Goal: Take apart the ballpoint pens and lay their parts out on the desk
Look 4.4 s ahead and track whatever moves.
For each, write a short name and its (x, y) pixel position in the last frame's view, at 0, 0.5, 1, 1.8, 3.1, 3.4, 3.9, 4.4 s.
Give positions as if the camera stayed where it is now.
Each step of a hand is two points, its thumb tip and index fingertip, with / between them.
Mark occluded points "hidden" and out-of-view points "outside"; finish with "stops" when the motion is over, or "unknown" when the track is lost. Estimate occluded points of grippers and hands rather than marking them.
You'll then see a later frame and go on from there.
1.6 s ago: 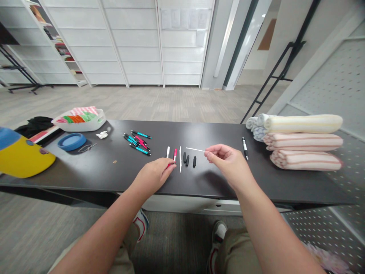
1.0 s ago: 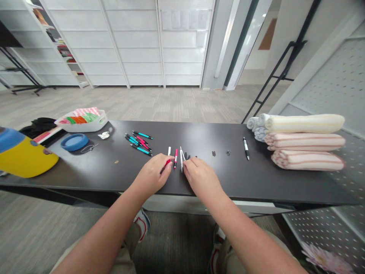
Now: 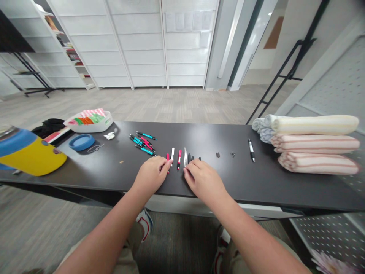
red pen barrel: (168, 159) (167, 152) stops
teal ballpoint pen: (146, 151) (151, 155) (164, 160) (183, 164) (184, 170) stops
black pen grip section: hidden hidden hidden (192, 164) (190, 169) (186, 168) (188, 171) (188, 171)
left hand: (171, 162)/(168, 170) (148, 158)/(155, 154) (163, 163)/(166, 160) (176, 169)/(180, 163) (181, 172)/(177, 176) (182, 173)/(181, 168) (183, 175)/(180, 171) (184, 176)/(181, 171)
right hand: (186, 170)/(186, 173) (186, 170)/(186, 173) (187, 169)/(185, 172) (196, 158)/(202, 173) (194, 162)/(201, 175) (189, 166)/(193, 175) (194, 169)/(195, 177) (193, 173)/(193, 173)

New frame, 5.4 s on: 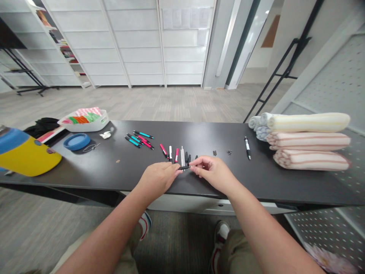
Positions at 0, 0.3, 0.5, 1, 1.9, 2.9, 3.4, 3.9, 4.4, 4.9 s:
small metal pen tip: (189, 165) (197, 156) (224, 150) (232, 154) stops
right hand: (191, 169)/(190, 167) (199, 159)/(198, 158) (226, 153)/(223, 153) (237, 158)/(234, 154) (191, 167)/(190, 170) (189, 170)/(186, 172) (186, 169)/(188, 179) (187, 170)/(187, 176) (187, 172)/(186, 169) (188, 170)/(186, 172)

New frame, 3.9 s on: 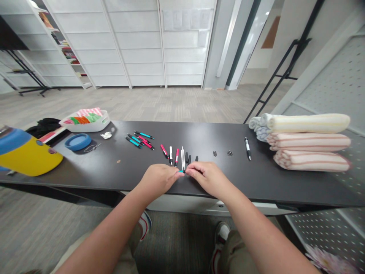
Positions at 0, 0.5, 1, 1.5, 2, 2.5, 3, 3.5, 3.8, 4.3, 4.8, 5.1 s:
black pen grip section: (188, 169) (189, 169) (187, 170) (189, 169) (191, 168) (190, 165) (190, 164) (190, 167) (189, 170) (190, 169) (194, 167) (199, 164)
left hand: (182, 175)/(176, 177) (182, 175)/(178, 173) (182, 176)/(177, 174) (182, 175)/(178, 173) (182, 174)/(179, 172) (180, 173)/(184, 167) (179, 172)/(182, 166) (180, 173)/(182, 169) (181, 176)/(183, 170) (182, 176)/(179, 172) (181, 173)/(182, 169) (177, 171)/(177, 172)
right hand: (187, 170)/(187, 176) (187, 172)/(186, 169) (189, 170)/(186, 172) (189, 173)/(188, 167) (189, 171)/(187, 163) (194, 167)/(193, 164) (195, 165)/(194, 163) (189, 170)/(187, 168) (187, 172)/(186, 172) (188, 172)/(187, 171) (190, 170)/(188, 169) (197, 168)/(195, 166)

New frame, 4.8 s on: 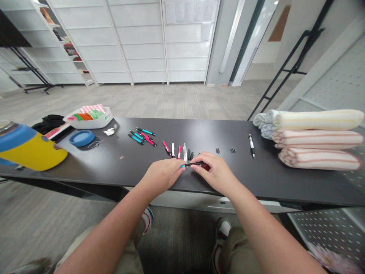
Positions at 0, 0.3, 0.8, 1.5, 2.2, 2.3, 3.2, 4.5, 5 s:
teal ballpoint pen: (182, 167) (180, 165) hidden hidden hidden hidden hidden (177, 161) hidden
black pen grip section: (196, 164) (201, 161) (210, 158) (191, 164) (191, 159) (190, 159) (189, 170) (206, 156) (201, 157)
white ink refill: hidden (187, 164) (183, 161) (181, 167) (178, 161) (178, 161) (181, 175) (181, 158) (187, 162)
left hand: (183, 170)/(185, 166) (179, 168)/(180, 169) (176, 166)/(176, 168) (181, 169)/(184, 165) (177, 164)/(180, 162) (177, 164)/(180, 162) (182, 175)/(183, 176) (178, 165)/(182, 163) (182, 167)/(181, 171)
right hand: (193, 167)/(191, 166) (199, 165)/(198, 163) (205, 160)/(204, 159) (188, 167)/(186, 165) (195, 161)/(197, 158) (194, 163)/(195, 159) (188, 174)/(187, 172) (203, 159)/(205, 153) (192, 166)/(190, 159)

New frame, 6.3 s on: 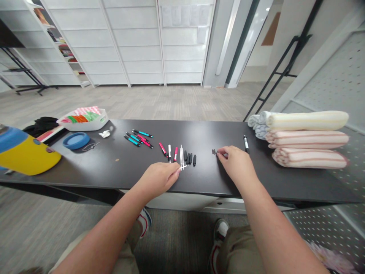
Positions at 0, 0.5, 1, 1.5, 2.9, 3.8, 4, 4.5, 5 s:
teal ballpoint pen: hidden hidden hidden (173, 168) (147, 148) (158, 156) (157, 151) (158, 155) (160, 159)
white ink refill: (184, 167) (184, 167) (183, 170) (187, 163) (180, 159) (179, 155) stops
left hand: (178, 172)/(177, 174) (179, 172)/(177, 174) (180, 174)/(180, 174) (178, 171)/(179, 170) (154, 147)/(157, 145) (158, 153)/(161, 149) (164, 155)/(168, 151) (163, 156)/(170, 155) (150, 154)/(158, 150)
right hand: (220, 154)/(219, 153) (217, 151)/(216, 150) (189, 169)/(187, 170) (202, 160)/(203, 162) (187, 166)/(186, 167) (187, 167)/(185, 169) (184, 170)/(181, 168) (175, 181)/(173, 163) (176, 180)/(174, 163)

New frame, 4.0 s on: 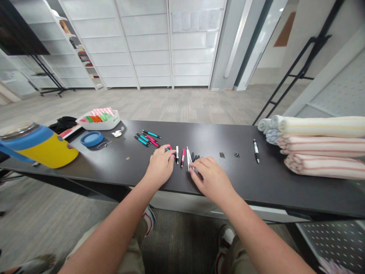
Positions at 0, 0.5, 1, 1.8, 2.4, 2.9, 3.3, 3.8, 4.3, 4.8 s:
teal ballpoint pen: (168, 151) (170, 154) (172, 158) stops
teal ballpoint pen: (142, 141) (142, 141) (142, 141) (140, 141) (140, 149) (166, 153) (188, 167) stops
left hand: (172, 156)/(176, 152) (171, 157)/(178, 156) (159, 154)/(166, 150) (148, 149)/(144, 153) (140, 150)/(133, 152) (163, 157)/(164, 155) (186, 172)/(186, 167) (187, 172)/(185, 170) stops
right hand: (191, 171)/(189, 168) (183, 181)/(181, 164) (184, 180)/(182, 164) (186, 177)/(183, 167) (187, 177)/(183, 168) (198, 161)/(199, 167) (198, 162)/(206, 175) (199, 164)/(203, 175) (202, 170)/(195, 168) (201, 169)/(198, 171)

